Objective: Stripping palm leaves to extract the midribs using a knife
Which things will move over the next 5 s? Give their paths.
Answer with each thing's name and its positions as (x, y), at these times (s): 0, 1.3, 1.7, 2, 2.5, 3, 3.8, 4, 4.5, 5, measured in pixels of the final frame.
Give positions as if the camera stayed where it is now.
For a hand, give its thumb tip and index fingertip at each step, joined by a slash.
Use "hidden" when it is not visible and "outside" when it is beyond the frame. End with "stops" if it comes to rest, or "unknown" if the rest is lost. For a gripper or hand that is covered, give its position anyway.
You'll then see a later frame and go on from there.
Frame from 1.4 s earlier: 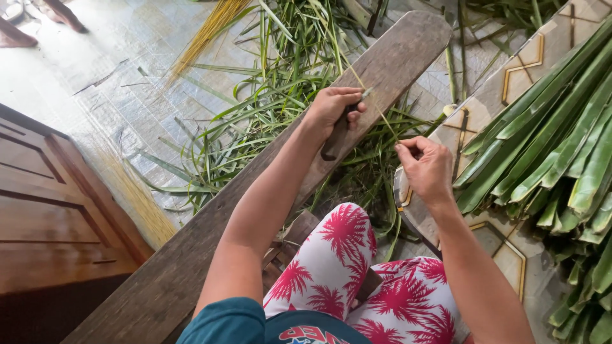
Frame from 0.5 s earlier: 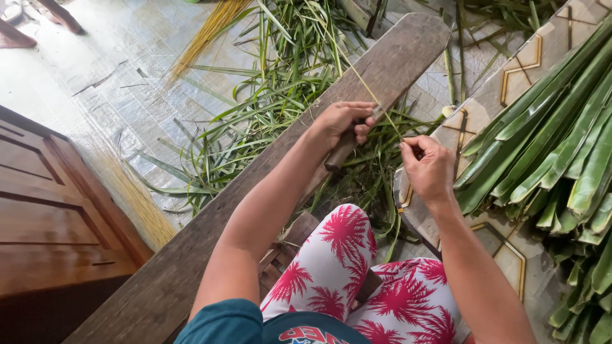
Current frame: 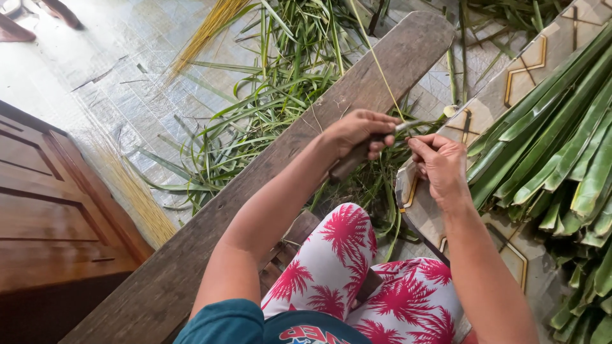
small knife with dark wooden handle: (365, 150) (363, 148) (341, 123) (353, 143) (367, 166) hidden hidden hidden (370, 145) (386, 162)
thin yellow palm midrib: (376, 62) (372, 64) (355, 73) (406, 45) (413, 31) (464, 87) (494, 106) (499, 122) (482, 171) (480, 185)
left hand: (391, 125)/(398, 120) (386, 124)/(392, 120) (351, 90)/(354, 83) (375, 104)/(378, 104) (413, 126)/(400, 146) (410, 139)/(399, 148) (410, 142)/(398, 148) (403, 134)/(395, 136) (386, 111)/(392, 118) (406, 138)/(411, 137)
right hand: (410, 139)/(410, 139) (405, 140)/(405, 142) (400, 144)/(402, 145) (416, 132)/(415, 131) (402, 143)/(403, 144) (441, 130)/(441, 122) (439, 127)/(433, 123) (432, 125)/(429, 124) (431, 133)/(432, 130) (423, 141)/(424, 138)

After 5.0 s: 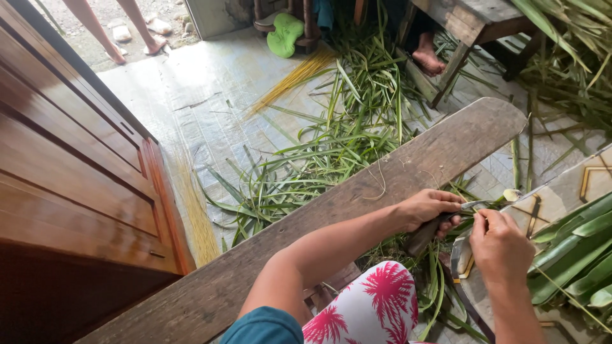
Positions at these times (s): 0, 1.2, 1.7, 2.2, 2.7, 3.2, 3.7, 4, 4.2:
small knife with dark wooden handle: (438, 226) (437, 223) (427, 228) (414, 222) (410, 205) (415, 219) (408, 208) (404, 202) (415, 218)
thin yellow palm midrib: (540, 271) (525, 295) (477, 321) (464, 309) (442, 279) (454, 300) (449, 334) (457, 310) (452, 293)
left hand: (462, 207)/(467, 207) (460, 209)/(462, 209) (457, 221)/(463, 221) (447, 220)/(456, 219) (436, 190)/(446, 186) (446, 214)/(462, 212) (441, 193)/(450, 192) (437, 184)/(446, 182) (447, 214)/(457, 214)
right hand: (480, 214)/(481, 211) (473, 224)/(474, 216) (459, 239)/(459, 234) (452, 241)/(451, 237) (435, 252)/(430, 248) (455, 250)/(457, 247) (444, 247)/(444, 249) (450, 256)/(445, 257) (450, 244)/(446, 244)

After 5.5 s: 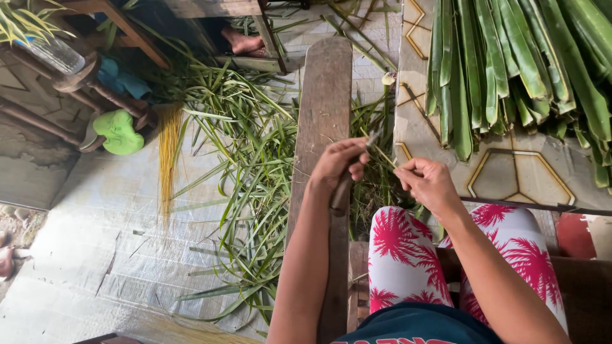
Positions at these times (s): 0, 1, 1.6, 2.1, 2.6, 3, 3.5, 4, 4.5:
small knife with dark wooden handle: (351, 174) (361, 180) (346, 180) (384, 154) (234, 255) (138, 320) outside outside outside
thin yellow palm midrib: (421, 189) (461, 224) (495, 239) (569, 248) (467, 193) (105, 275) outside hidden hidden
left hand: (362, 147)/(366, 141) (375, 153)/(379, 147) (359, 156)/(354, 134) (399, 162)/(398, 145) (327, 170)/(324, 164) (137, 310)/(137, 317) outside outside outside
right hand: (400, 173)/(398, 178) (407, 174)/(407, 172) (404, 180)/(404, 183) (424, 173)/(427, 170) (458, 184)/(464, 186) (535, 154)/(539, 159) (481, 156)/(487, 164) (404, 253)/(389, 249) (290, 324)/(265, 291)

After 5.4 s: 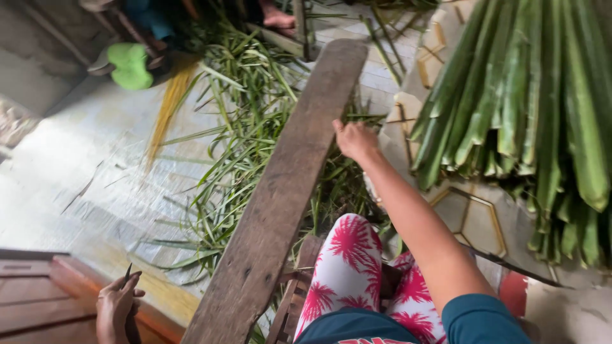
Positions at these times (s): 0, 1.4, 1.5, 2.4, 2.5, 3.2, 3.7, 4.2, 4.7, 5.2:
small knife with dark wooden handle: (129, 301) hidden hidden (246, 150) (247, 149) (242, 150) (242, 150) (246, 149) (249, 146) (243, 147)
long green palm leaflet: hidden (542, 113) (545, 110) (556, 101) (566, 107) (583, 110) (608, 114) outside outside (606, 125)
left hand: (128, 303)/(131, 302) (247, 160)/(249, 167) (251, 159)/(255, 159) (251, 157)/(253, 163) (250, 157)/(252, 162) (245, 157)/(245, 155) (247, 154)/(249, 156) (251, 153)/(253, 158) (252, 154)/(257, 158) (248, 148)/(249, 157)
right hand: (332, 121)/(346, 133) (519, 201)/(529, 225) (514, 198)/(532, 208) (523, 204)/(507, 203) (528, 204)/(506, 205) (546, 215)/(527, 220) (559, 222)/(542, 220) (603, 237)/(582, 224) (578, 230)/(563, 236) (568, 232)/(557, 235)

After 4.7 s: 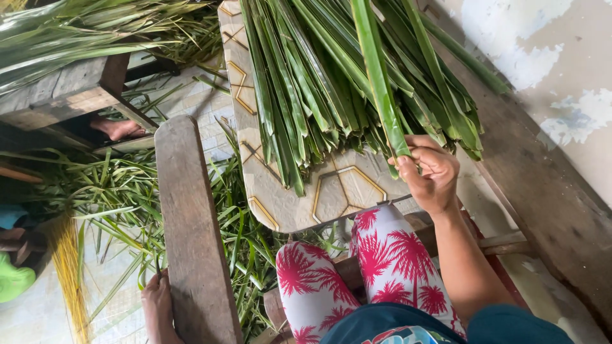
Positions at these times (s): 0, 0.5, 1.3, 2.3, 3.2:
small knife with dark wooden handle: (158, 269) (152, 275) (267, 250) (261, 256) (261, 252)
long green palm leaflet: (377, 72) (356, 82) (246, 150) (228, 134) (196, 139)
left hand: (165, 273)/(174, 272) (157, 272)/(166, 278) (261, 214)/(275, 210) (257, 219)/(266, 216) (255, 218)/(259, 219)
right hand: (403, 157)/(401, 167) (398, 164)/(396, 170) (313, 255)/(316, 259) (306, 261)/(302, 257) (308, 263)/(303, 263)

